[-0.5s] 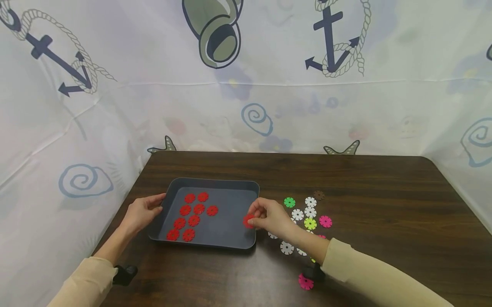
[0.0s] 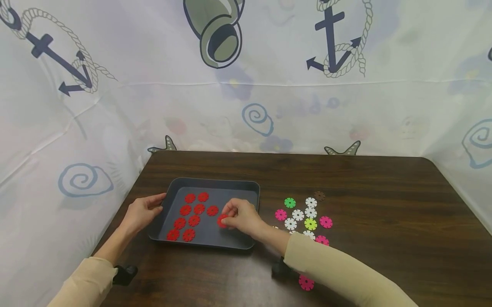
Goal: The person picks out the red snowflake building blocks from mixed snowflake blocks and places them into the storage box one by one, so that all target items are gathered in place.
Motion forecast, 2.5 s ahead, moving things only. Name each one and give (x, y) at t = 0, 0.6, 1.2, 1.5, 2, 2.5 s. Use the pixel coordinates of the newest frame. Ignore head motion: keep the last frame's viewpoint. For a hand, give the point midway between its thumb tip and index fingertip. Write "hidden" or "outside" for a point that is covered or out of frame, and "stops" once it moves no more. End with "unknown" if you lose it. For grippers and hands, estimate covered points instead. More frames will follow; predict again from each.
red snowflake block: (223, 221) (211, 222) (207, 223) stops
right hand: (217, 219) (205, 219) stops

